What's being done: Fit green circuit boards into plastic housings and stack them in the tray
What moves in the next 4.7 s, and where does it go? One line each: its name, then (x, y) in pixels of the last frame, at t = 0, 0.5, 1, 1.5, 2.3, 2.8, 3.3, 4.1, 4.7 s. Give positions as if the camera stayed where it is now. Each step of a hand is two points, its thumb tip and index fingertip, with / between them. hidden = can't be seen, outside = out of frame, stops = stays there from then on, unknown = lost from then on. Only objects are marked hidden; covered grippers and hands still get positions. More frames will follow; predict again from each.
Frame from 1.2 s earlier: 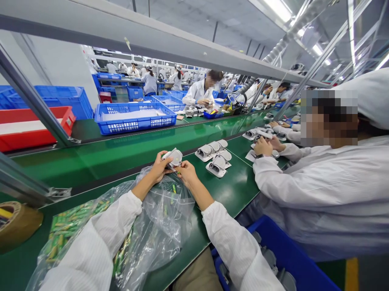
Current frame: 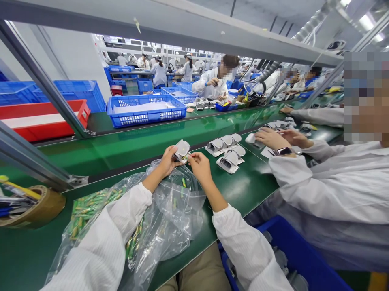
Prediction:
right hand: (188, 156)/(190, 156) (190, 155)/(192, 156) (191, 155)/(191, 154) (190, 156)/(191, 154) (190, 155)/(192, 156) (194, 155)/(195, 155) (185, 166)/(179, 162) (184, 165)/(180, 162) unknown

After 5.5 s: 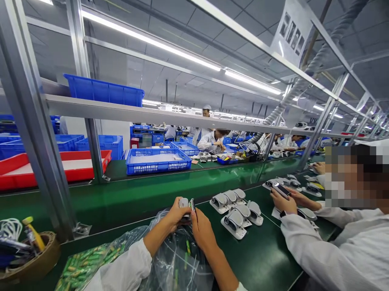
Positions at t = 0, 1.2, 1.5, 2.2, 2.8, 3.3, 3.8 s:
grey-white plastic housing: (186, 205) (193, 217) (194, 217) (193, 221) (187, 227) (186, 228) (189, 225)
left hand: (196, 209)/(185, 202) (198, 220)/(199, 214) (197, 220)/(197, 216) (197, 218)/(197, 215) (192, 218)/(193, 214) (192, 215)/(193, 220) (192, 206)/(200, 207)
right hand: (193, 211)/(187, 212) (202, 212)/(198, 220) (201, 213)/(198, 221) (200, 210)/(198, 219) (197, 213)/(193, 218) (195, 218)/(189, 217) (197, 218)/(194, 220)

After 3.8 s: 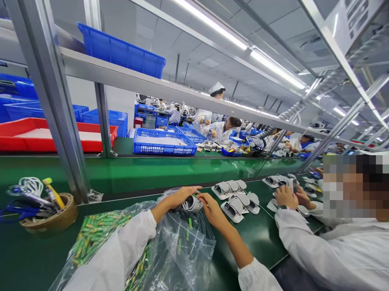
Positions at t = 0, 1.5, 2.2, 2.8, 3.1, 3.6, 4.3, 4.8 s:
grey-white plastic housing: (192, 204) (185, 192) (187, 198) (187, 198) (185, 200) (187, 202) (189, 205) (190, 199)
left hand: (198, 188)/(204, 190) (185, 178)/(190, 183) (192, 184)/(195, 189) (190, 183)/(194, 190) (191, 185)/(194, 192) (193, 187)/(196, 193) (195, 191)/(197, 195) (193, 185)/(196, 191)
right hand: (200, 198)/(197, 200) (194, 193)/(193, 193) (194, 194)/(192, 193) (193, 193)/(197, 195) (192, 195)/(198, 196) (193, 196)/(196, 197) (193, 198)/(189, 193) (197, 191)/(197, 193)

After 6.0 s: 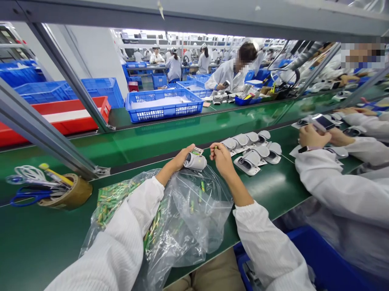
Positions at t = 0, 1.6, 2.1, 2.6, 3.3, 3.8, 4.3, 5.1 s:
grey-white plastic housing: (195, 160) hidden (198, 170) (273, 189) outside hidden hidden hidden
green and gold batteries: hidden hidden hidden hidden (201, 177) (201, 177) (196, 175) (189, 171)

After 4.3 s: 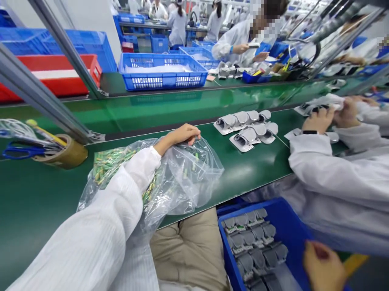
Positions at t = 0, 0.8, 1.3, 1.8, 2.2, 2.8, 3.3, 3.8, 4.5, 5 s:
grey-white plastic housing: (226, 124) (226, 124) (225, 119) (202, 110) (190, 116) (197, 127) stops
green and gold batteries: (190, 148) (183, 144) (188, 139) (193, 134) (202, 118) (206, 122) (204, 125) hidden hidden hidden
left hand: (202, 132)/(199, 140) (188, 115)/(185, 117) (224, 128)/(217, 118) (204, 111)/(199, 110) (191, 118)/(190, 115) (200, 122)/(191, 119) (199, 121)/(196, 121) stops
right hand: (306, 222)/(304, 209) (183, 148)/(182, 147) (185, 135)/(188, 136) (191, 132)/(191, 131) (205, 116)/(206, 120) (207, 121)/(208, 120) (205, 125)/(204, 127) (203, 127)/(201, 126) (203, 130)/(200, 130) (204, 130)/(201, 130)

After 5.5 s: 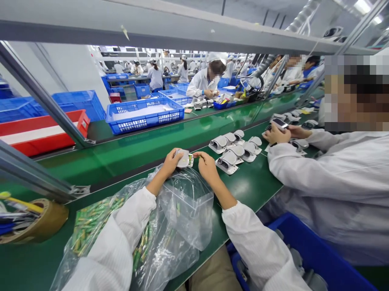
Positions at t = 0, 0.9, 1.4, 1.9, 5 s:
left hand: (184, 152)/(184, 152) (181, 149)/(182, 152) (179, 148)/(182, 152) (180, 149)/(183, 152) (195, 164)/(193, 171)
right hand: (200, 157)/(193, 155) (191, 159)/(189, 160) (188, 163)/(185, 158) (188, 163)/(188, 153) (282, 248)/(276, 251)

